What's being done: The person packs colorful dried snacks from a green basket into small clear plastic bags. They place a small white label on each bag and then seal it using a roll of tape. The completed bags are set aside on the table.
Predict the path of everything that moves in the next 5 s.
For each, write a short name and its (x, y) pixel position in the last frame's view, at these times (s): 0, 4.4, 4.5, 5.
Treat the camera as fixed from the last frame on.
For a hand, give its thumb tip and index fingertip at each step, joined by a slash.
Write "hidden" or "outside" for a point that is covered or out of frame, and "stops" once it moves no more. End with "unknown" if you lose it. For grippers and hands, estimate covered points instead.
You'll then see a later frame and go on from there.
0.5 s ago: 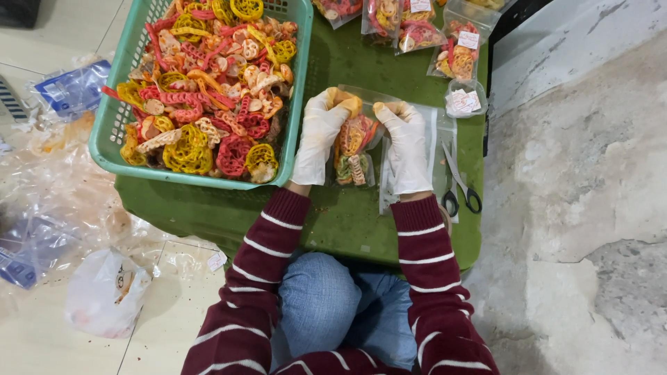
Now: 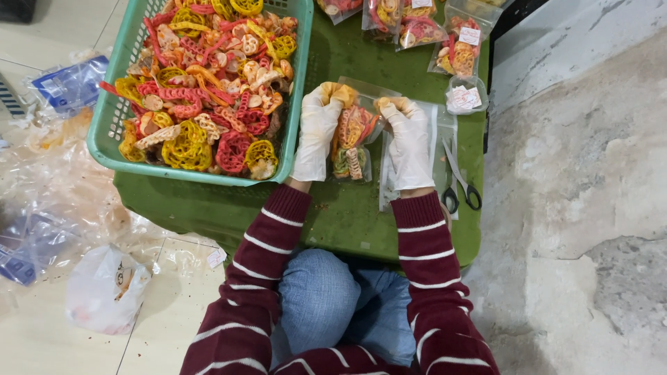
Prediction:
clear plastic bag of colorful snacks: (355, 132) (368, 141) (368, 139) (379, 141)
left hand: (349, 90)/(353, 94) outside/(137, 364) (130, 363)/(139, 348) (186, 294)/(192, 288)

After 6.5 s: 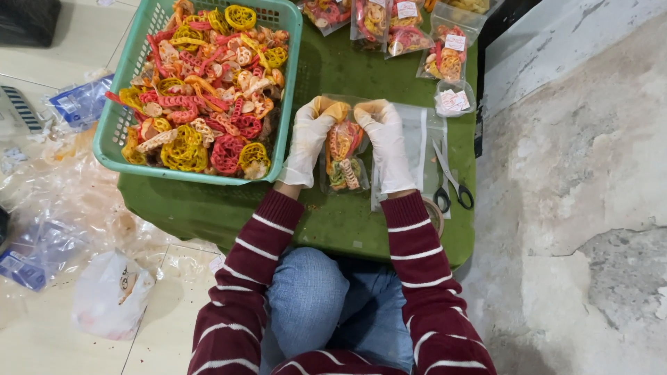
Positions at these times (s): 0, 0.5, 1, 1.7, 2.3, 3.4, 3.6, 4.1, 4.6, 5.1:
clear plastic bag of colorful snacks: (346, 146) (319, 162) stops
left hand: (350, 107)/(345, 105) (349, 92)/(331, 45) (368, 98)/(332, 50) (347, 76)/(363, 55) (366, 99)/(364, 67) (336, 76)/(299, 45) (349, 84)/(321, 47) (334, 84)/(330, 53) (319, 82)/(328, 49) (340, 85)/(352, 54)
right hand: (355, 110)/(361, 106) (331, 132)/(342, 119) (340, 133)/(340, 131) (341, 132)/(340, 131) (321, 148)/(326, 150) (310, 174)/(305, 179) (311, 153)/(313, 157) (330, 138)/(332, 142) (331, 128)/(340, 121) (348, 125)/(351, 126)

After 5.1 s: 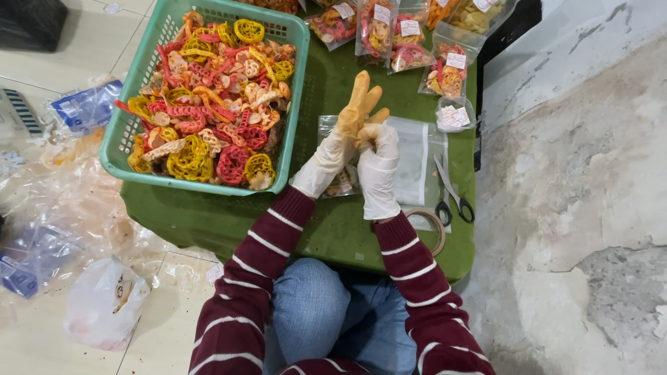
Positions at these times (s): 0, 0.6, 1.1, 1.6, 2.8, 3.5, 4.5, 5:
left hand: (350, 101)/(362, 70) (346, 101)/(369, 81) (343, 101)/(356, 76) (311, 94)/(321, 61) (350, 98)/(326, 64) (359, 117)/(373, 89) (368, 113)/(353, 77) (364, 107)/(352, 86)
right hand: (356, 139)/(359, 140) (349, 137)/(362, 125) (350, 137)/(357, 132) (340, 151)/(337, 155) (328, 160)/(336, 164) (340, 155)/(332, 163) (374, 120)/(435, 99) (418, 115)/(411, 90)

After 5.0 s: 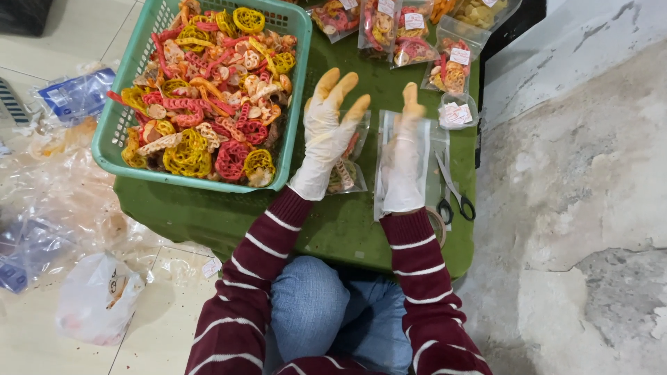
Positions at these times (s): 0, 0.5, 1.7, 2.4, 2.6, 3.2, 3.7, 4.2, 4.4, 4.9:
clear plastic bag of colorful snacks: (349, 158) (351, 148) (372, 110) (368, 110) (351, 104) (351, 104) (350, 103) (348, 109) (343, 114) (341, 113)
small white label: hidden hidden hidden hidden hidden hidden hidden (454, 93) (445, 88) (390, 112)
left hand: (365, 101)/(353, 79) (343, 94)/(336, 75) (349, 94)/(350, 103) (372, 107)/(347, 89) (357, 96)/(331, 84) (352, 101)/(333, 87) (352, 101)/(334, 86) (350, 106)/(332, 91) (346, 108)/(324, 86) (343, 103)/(338, 94)
right hand: (423, 111)/(414, 85) (365, 129)/(389, 105) (377, 122)/(384, 129) (374, 118)/(384, 121) (423, 101)/(436, 97) (467, 98)/(478, 98) (464, 69)/(454, 100) (464, 85)/(468, 86) (456, 78)/(460, 74) (390, 100)/(380, 92)

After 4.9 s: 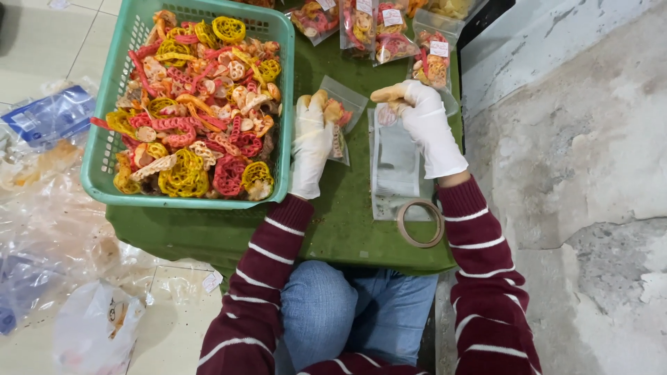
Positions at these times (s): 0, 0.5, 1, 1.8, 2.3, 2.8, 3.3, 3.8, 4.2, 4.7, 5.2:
clear plastic bag of colorful snacks: (337, 119) (335, 124) (335, 124) (334, 122) (347, 107) (356, 124) (349, 131) stops
small white label: (386, 115) (352, 115) (343, 102) (344, 113) (361, 111) (381, 112) (370, 111) (350, 119) (356, 119) (353, 123) (355, 127)
left hand: (336, 108)/(330, 99) (351, 110)/(351, 110) (330, 106)/(334, 104) (310, 106)/(302, 79) (349, 110)/(346, 81) (358, 131)/(334, 90) (336, 121)/(321, 87) (334, 123)/(322, 88) (340, 124)/(325, 94) (333, 120)/(325, 97) (336, 123)/(336, 106)
right hand: (384, 103)/(374, 96) (346, 108)/(341, 98) (350, 115)/(362, 91) (345, 116)/(345, 117) (357, 112)/(357, 114) (381, 112)/(387, 117) (374, 113)/(379, 117) (354, 118)/(356, 109) (360, 121)/(358, 117) (355, 123)/(357, 127) (355, 128)/(358, 132)

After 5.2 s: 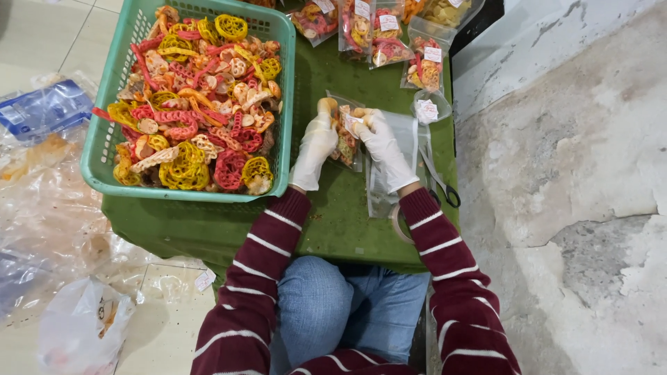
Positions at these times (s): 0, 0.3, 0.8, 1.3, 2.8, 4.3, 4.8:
small white label: (353, 125) (350, 121) (338, 123) (348, 122) (347, 120) (367, 112) (343, 120)
left hand: (335, 121)/(335, 104) (330, 117)/(329, 95) (329, 117)/(325, 101) (330, 117)/(330, 102) (336, 114)/(330, 102) (348, 134)/(328, 92) (348, 131)/(325, 89)
right hand: (353, 126)/(357, 130) (357, 122)/(355, 123) (341, 122)/(345, 125) (348, 127)/(356, 128) (350, 115)/(355, 113) (369, 109)/(375, 110) (338, 118)/(345, 111)

